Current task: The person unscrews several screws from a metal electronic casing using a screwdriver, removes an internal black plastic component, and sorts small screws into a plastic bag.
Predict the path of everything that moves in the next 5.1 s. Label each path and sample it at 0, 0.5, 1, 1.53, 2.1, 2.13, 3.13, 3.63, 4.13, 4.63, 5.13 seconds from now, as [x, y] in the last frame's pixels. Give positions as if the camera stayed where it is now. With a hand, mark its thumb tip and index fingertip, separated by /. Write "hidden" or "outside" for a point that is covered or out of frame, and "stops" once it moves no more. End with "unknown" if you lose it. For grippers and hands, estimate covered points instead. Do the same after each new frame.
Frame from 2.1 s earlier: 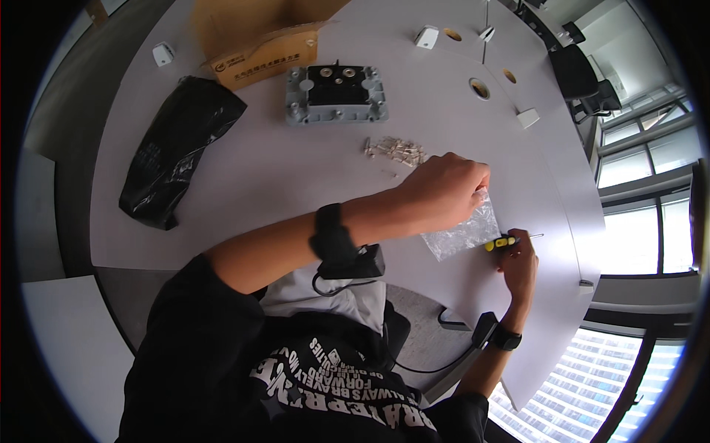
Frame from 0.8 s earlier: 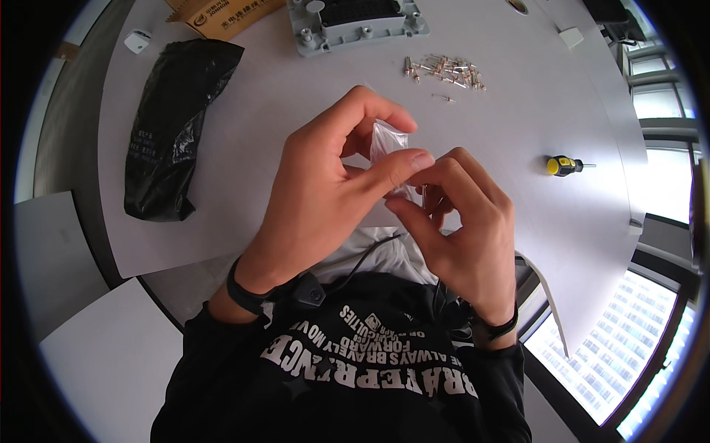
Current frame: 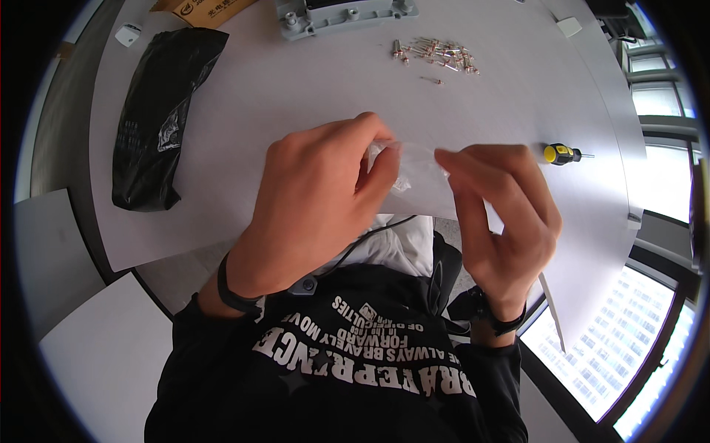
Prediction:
clear plastic zip bag: [417, 181] [410, 182] [388, 189] [379, 142] [378, 72] [377, 71] [363, 56] [357, 59] [359, 61] [366, 64] [358, 62]
left hand: [389, 152]/[382, 141] [382, 150]/[385, 143] [395, 235]/[413, 129] [383, 189]/[406, 66] [402, 128]/[399, 27] [402, 127]/[399, 27] [375, 64]/[393, 24] [359, 45]/[388, 24] [368, 51]/[393, 26] [386, 83]/[405, 34] [368, 59]/[394, 31]
right hand: [454, 180]/[443, 155] [443, 178]/[440, 137] [436, 177]/[424, 162] [437, 110]/[433, 78] [462, 70]/[465, 68] [467, 64]/[468, 61] [452, 66]/[450, 61] [449, 63]/[446, 56] [452, 57]/[445, 52] [412, 32]/[400, 25] [440, 61]/[438, 57]

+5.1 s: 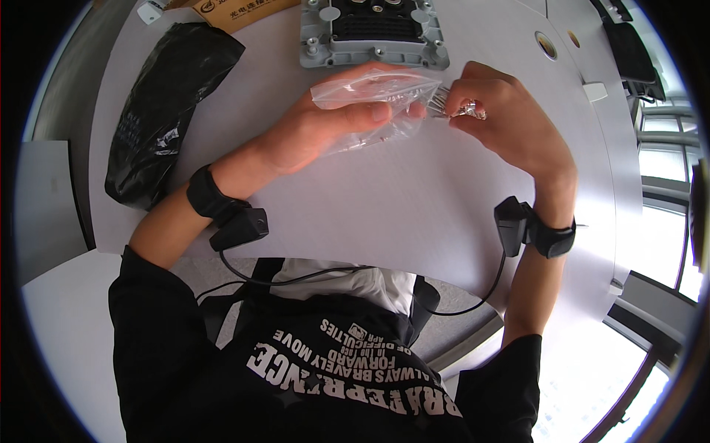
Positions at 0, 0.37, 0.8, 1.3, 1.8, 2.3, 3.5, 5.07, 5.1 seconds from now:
clear plastic zip bag: [375, 110] [381, 108] [387, 113] [382, 109] [378, 108] [375, 109] [389, 118] [382, 146] [381, 147]
left hand: [386, 112]/[419, 80] [391, 125]/[424, 83] [398, 144]/[428, 93] [395, 128]/[425, 87] [383, 106]/[421, 79] [323, 28]/[418, 71] [361, 69]/[428, 94] [397, 165]/[410, 122] [388, 163]/[403, 122]
right hand: [459, 116]/[457, 112] [457, 114]/[455, 110] [449, 93]/[446, 81] [459, 82]/[452, 71] [433, 116]/[437, 102] [438, 105]/[436, 104] [483, 134]/[486, 127] [430, 152]/[423, 149] [428, 154]/[420, 151]

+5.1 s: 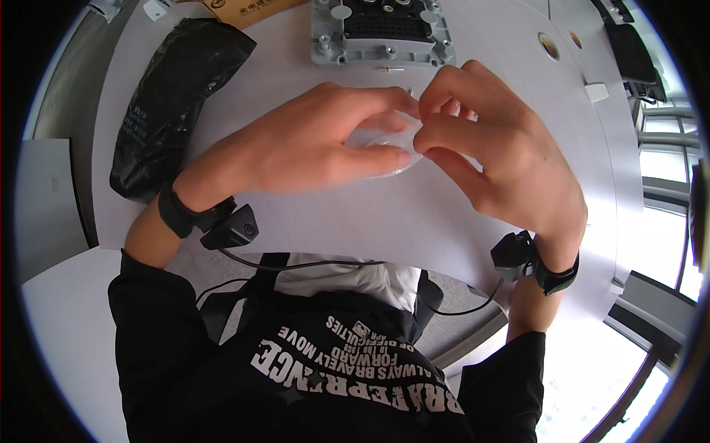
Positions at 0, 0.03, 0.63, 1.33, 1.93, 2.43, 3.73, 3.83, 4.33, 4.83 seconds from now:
clear plastic zip bag: [390, 142] [390, 143] [357, 158] [355, 167] [361, 117] [377, 124] [339, 102] [340, 102] [357, 112] [376, 130]
small metal pin: [409, 91] [409, 91] [409, 91] [409, 91] [433, 86] [450, 83] hidden hidden hidden hidden
left hand: [406, 160]/[418, 119] [396, 158]/[411, 119] [325, 111]/[356, 90] [316, 142]/[340, 121] [304, 113]/[302, 107] [317, 110]/[331, 101] [300, 92]/[318, 79] [300, 93]/[319, 80] [311, 102]/[326, 88] [350, 113]/[383, 81]
right hand: [438, 148]/[431, 145] [436, 150]/[429, 146] [415, 208]/[399, 194] [409, 204]/[386, 182] [433, 117]/[415, 103] [456, 91]/[456, 82] [426, 114]/[403, 93] [426, 112]/[404, 97] [430, 110]/[416, 100] [417, 123]/[400, 107]

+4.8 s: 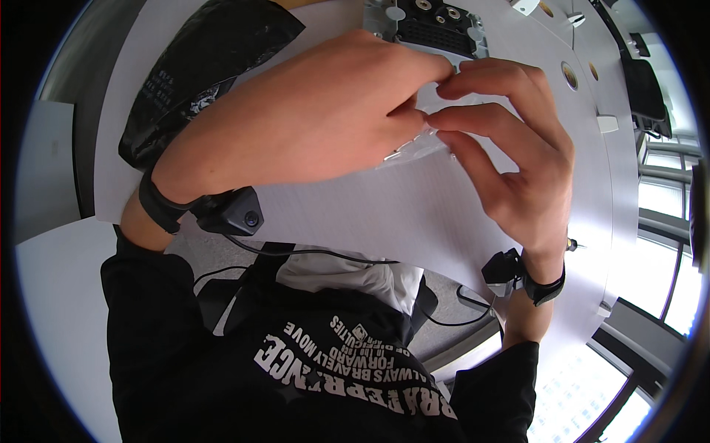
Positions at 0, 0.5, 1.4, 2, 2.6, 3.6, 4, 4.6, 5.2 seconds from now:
clear plastic zip bag: [419, 135] [417, 113] [439, 149] [429, 133] [446, 148] [443, 139] [438, 148] [441, 145] [424, 161]
left hand: [399, 114]/[431, 90] [399, 103]/[439, 79] [408, 135]/[458, 110] [398, 114]/[452, 90] [424, 135]/[479, 99] [415, 133]/[469, 97] [412, 135]/[467, 98] [406, 137]/[468, 103] [400, 146]/[453, 109]
right hand: [460, 135]/[453, 118] [470, 198]/[486, 184] [484, 138]/[491, 127] [465, 154]/[474, 153] [512, 131]/[519, 121] [493, 112]/[492, 104] [479, 135]/[480, 119] [470, 137]/[482, 133] [471, 166]/[485, 150]

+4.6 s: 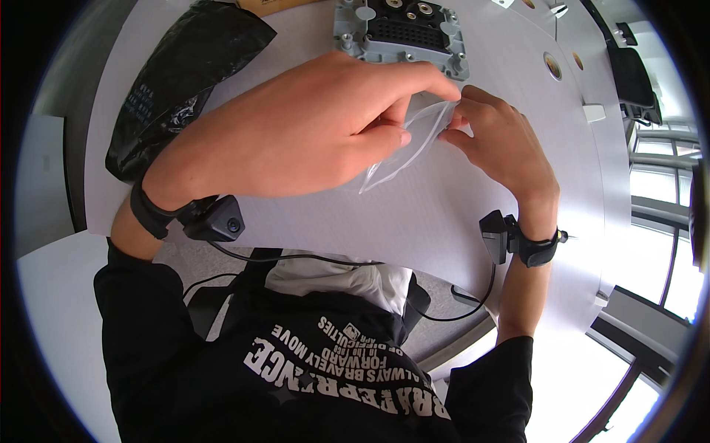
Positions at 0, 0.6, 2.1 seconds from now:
clear plastic zip bag: [415, 142] [399, 159] [405, 145]
left hand: [378, 136]/[441, 98] [374, 146]/[426, 104] [365, 139]/[433, 98]
right hand: [451, 133]/[462, 127] [448, 161]/[460, 144] [494, 109]/[497, 105]

